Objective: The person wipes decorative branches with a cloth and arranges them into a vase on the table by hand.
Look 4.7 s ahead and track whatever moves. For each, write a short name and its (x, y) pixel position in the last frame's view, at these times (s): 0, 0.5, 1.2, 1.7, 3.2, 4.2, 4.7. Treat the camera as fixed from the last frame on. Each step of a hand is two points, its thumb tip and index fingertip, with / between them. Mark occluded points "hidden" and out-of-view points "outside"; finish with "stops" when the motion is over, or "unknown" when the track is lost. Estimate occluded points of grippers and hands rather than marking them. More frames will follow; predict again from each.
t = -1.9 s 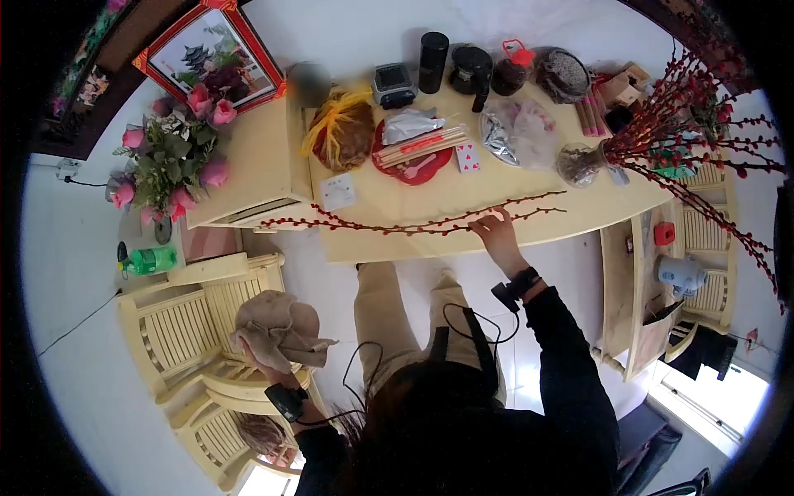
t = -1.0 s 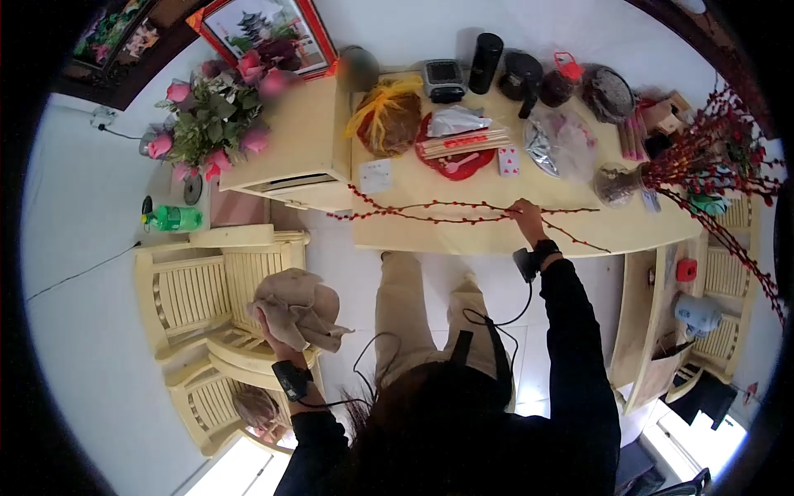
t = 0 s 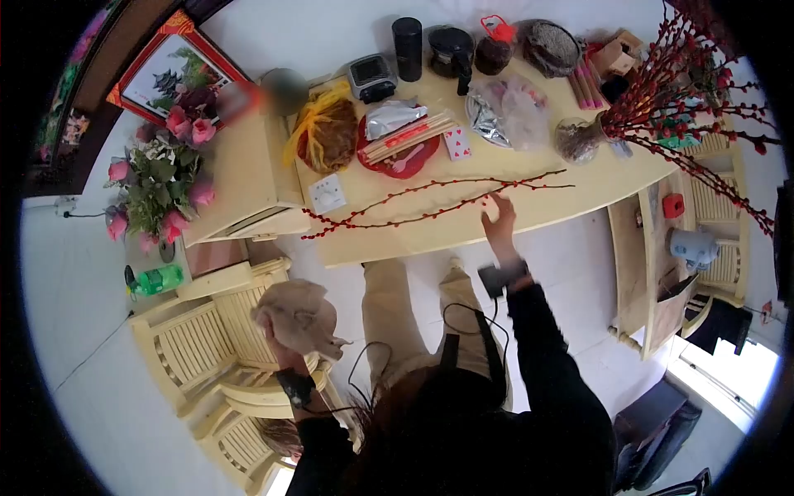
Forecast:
beige cloth: (300, 317) (374, 269) (454, 271) (385, 295) (462, 264) (348, 264) (341, 266)
left hand: (262, 320)/(276, 305) (401, 255)/(396, 244) (476, 264)/(472, 254) (373, 285)/(373, 279) (439, 273)/(441, 252) (324, 278)/(325, 258) (316, 281)/(317, 260)
right hand: (486, 212)/(491, 192) (496, 282)/(492, 274) (549, 310)/(545, 305) (552, 274)/(547, 269) (543, 274)/(547, 265) (505, 205)/(515, 197) (482, 198)/(492, 190)

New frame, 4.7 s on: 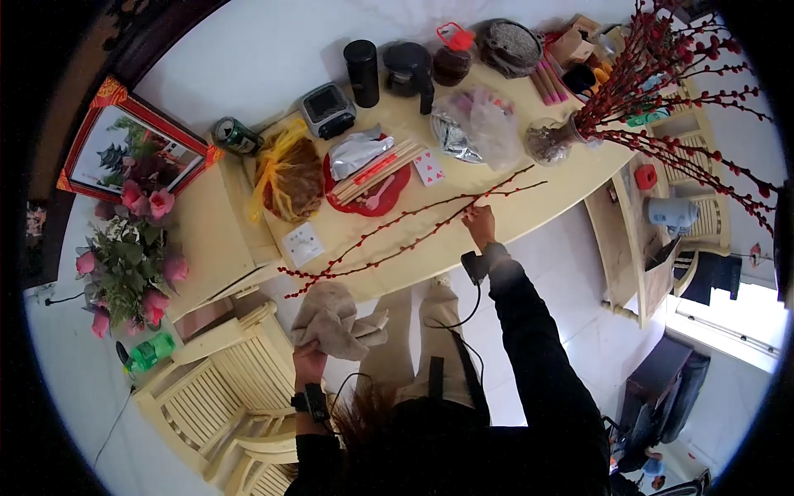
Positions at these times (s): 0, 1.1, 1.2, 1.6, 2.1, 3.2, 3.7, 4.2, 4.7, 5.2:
beige cloth: (335, 321) (428, 329) (437, 330) (447, 354) (452, 339) (573, 249) (507, 323) (498, 351) (494, 348) (491, 355)
small red bud: (466, 211) hidden hidden hidden (489, 173) stops
left hand: (314, 342)/(309, 320) (421, 362)/(408, 342) (431, 370)/(419, 352) (452, 380)/(434, 364) (452, 365)/(433, 348) (566, 273)/(560, 247) (499, 351)/(493, 323) (488, 367)/(484, 339) (480, 372)/(476, 343) (472, 378)/(469, 350)
right hand: (462, 220)/(471, 209) (487, 214)/(487, 213) (497, 196)/(499, 193) (488, 172)/(489, 168) (534, 188)/(531, 184) (666, 217)/(661, 210) (610, 136)/(609, 124) (626, 132)/(628, 120) (630, 133)/(631, 120) (626, 126)/(629, 111)

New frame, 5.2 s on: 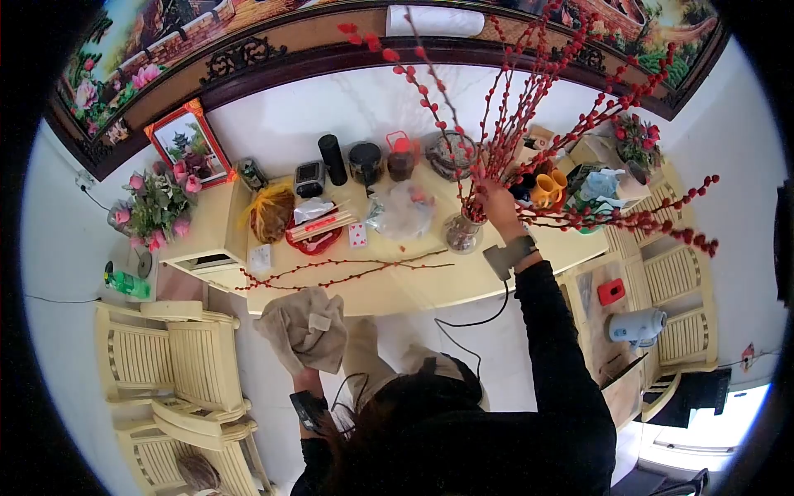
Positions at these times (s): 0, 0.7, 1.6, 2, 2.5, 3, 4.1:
beige cloth: (304, 329) (308, 327) (316, 327) (341, 283) (294, 287) (213, 319) (235, 332)
red bud branch: hidden hidden (515, 135) (560, 128) (387, 122) (248, 151) (298, 147)
left hand: (281, 331)/(291, 316) (284, 328)/(294, 315) (283, 323)/(296, 306) (300, 276)/(328, 259) (250, 263)/(290, 256) (217, 331)/(229, 299) (238, 332)/(255, 298)
right hand: (478, 195)/(481, 182) (473, 194)/(476, 184) (512, 165)/(514, 150) (536, 151)/(542, 123) (390, 112)/(403, 85) (234, 154)/(257, 127) (228, 300)/(240, 288)

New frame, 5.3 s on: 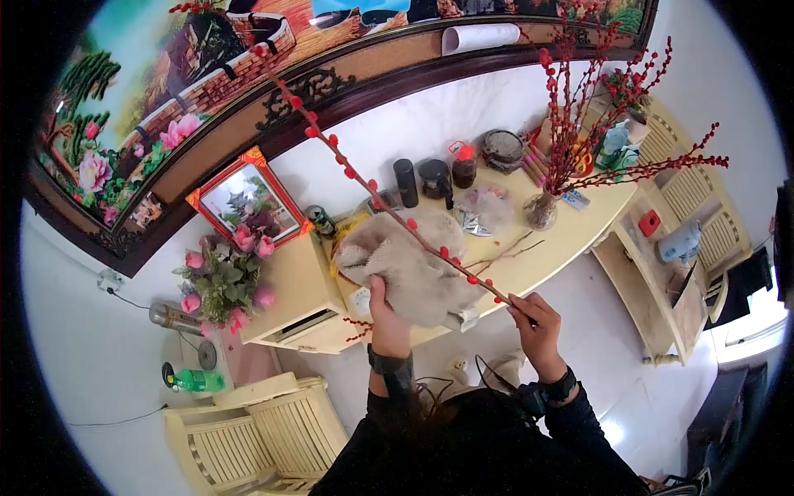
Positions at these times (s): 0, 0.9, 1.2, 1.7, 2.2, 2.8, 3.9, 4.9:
beige cloth: (412, 264) (381, 270) (386, 269) (362, 288) (361, 280) (395, 268) (361, 259) (343, 278)
red bud branch: (373, 193) (328, 213) (338, 250) (380, 224) (339, 264) (366, 253) (343, 247) (375, 284)
left hand: (373, 275)/(389, 250) (337, 300)/(356, 260) (356, 277)/(361, 253) (350, 321)/(361, 296) (346, 299)/(355, 275) (368, 295)/(385, 274) (349, 302)/(362, 281) (311, 284)/(318, 258)
right hand: (512, 308)/(512, 296) (512, 304)/(512, 291) (525, 310)/(523, 302) (511, 328)/(511, 317) (513, 342)/(505, 336) (530, 334)/(521, 331) (532, 343)/(522, 343) (553, 337)/(546, 331)

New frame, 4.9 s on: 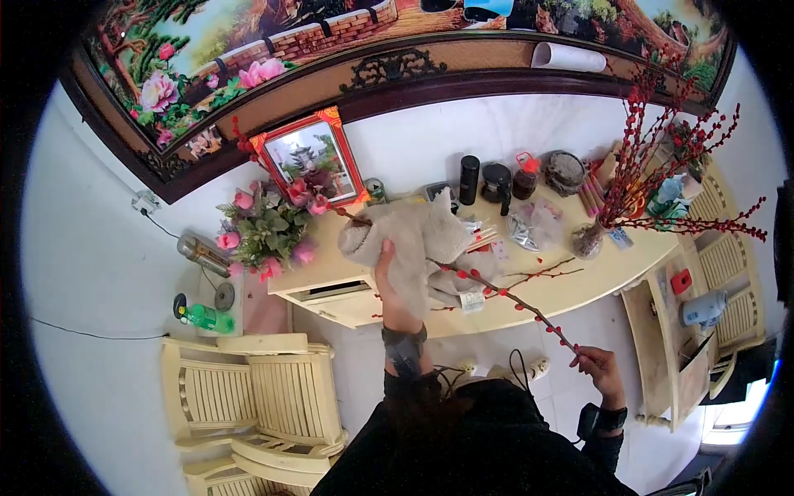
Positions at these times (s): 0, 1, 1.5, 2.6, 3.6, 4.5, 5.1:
beige cloth: (412, 248) (438, 239) (444, 249) (406, 232) (362, 236) (397, 233) (403, 232)
red bud branch: (437, 263) (457, 239) (479, 273) (456, 252) (447, 266) (515, 296) (511, 312)
left hand: (380, 245)/(391, 223) (404, 248)/(420, 226) (421, 251)/(436, 229) (375, 231)/(389, 210) (334, 240)/(356, 217) (363, 227)/(380, 204) (378, 254)/(398, 236)
right hand: (580, 358)/(575, 351) (598, 370)/(594, 365) (593, 368)/(592, 360) (617, 354)/(616, 350) (644, 340)/(645, 337) (676, 379)/(677, 374) (668, 387)/(667, 387)

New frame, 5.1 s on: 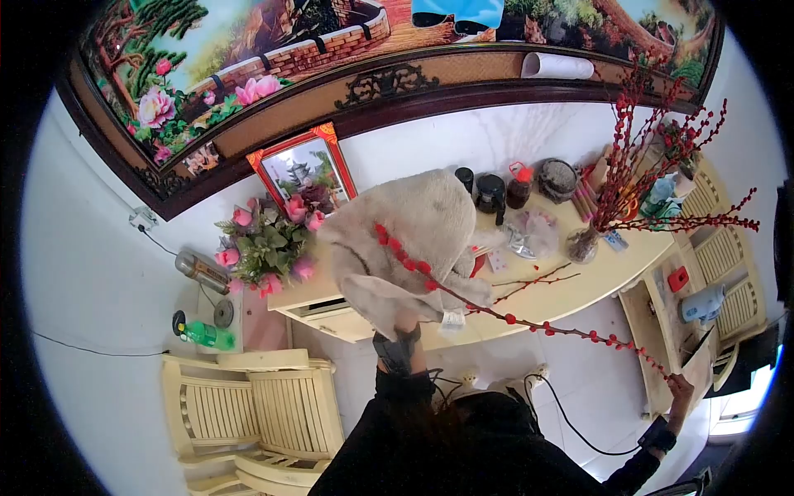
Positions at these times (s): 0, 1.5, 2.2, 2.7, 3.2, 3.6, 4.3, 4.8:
beige cloth: (403, 246) (398, 263) (352, 342) (404, 385) (418, 381) (417, 337) (396, 336) (393, 353)
red bud branch: (511, 319) (540, 245) (465, 286) (480, 304) (482, 304) (490, 299) stops
red bud branch: hidden hidden hidden hidden hidden hidden (624, 157) (642, 148)
left hand: (380, 268)/(398, 250) (375, 291)/(394, 276) (323, 347)/(342, 331) (362, 395)/(378, 373) (389, 407)/(405, 385) (389, 343)/(416, 338) (376, 339)/(388, 344) (370, 350)/(388, 349)
right hand: (671, 382)/(669, 381) (665, 367)/(663, 365) (577, 303)/(577, 301) (551, 288)/(552, 287) (543, 291)/(544, 282) (573, 290)/(569, 288) (611, 191)/(618, 185) (627, 183)/(631, 181)

